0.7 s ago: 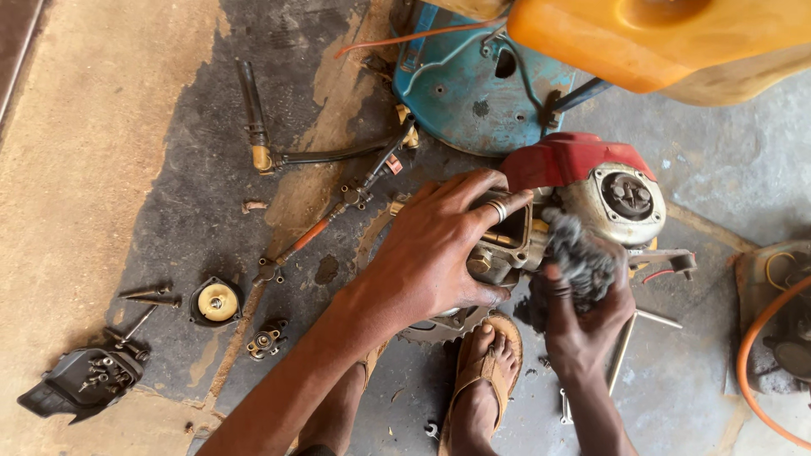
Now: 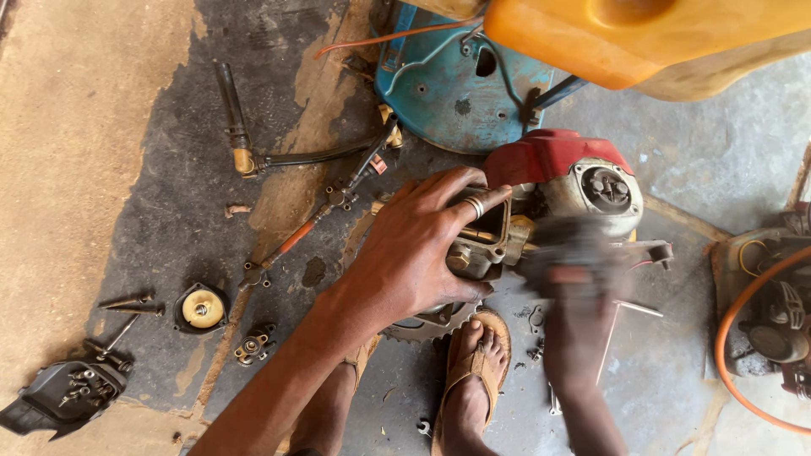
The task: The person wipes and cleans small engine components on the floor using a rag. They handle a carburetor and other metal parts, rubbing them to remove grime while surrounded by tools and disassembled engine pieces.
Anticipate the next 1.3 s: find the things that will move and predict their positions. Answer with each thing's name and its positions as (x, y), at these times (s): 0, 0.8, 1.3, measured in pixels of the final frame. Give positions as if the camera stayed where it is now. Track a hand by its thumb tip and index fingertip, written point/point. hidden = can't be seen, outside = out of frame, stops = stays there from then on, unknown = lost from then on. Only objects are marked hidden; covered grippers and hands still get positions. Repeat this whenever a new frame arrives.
dark grey rag: (570, 257) (698, 253) (298, 259)
left hand: (487, 302)/(505, 188) (490, 410)/(524, 361) (345, 279)/(299, 223)
right hand: (560, 277)/(590, 242) (612, 283)/(641, 255) (552, 303)/(549, 277)

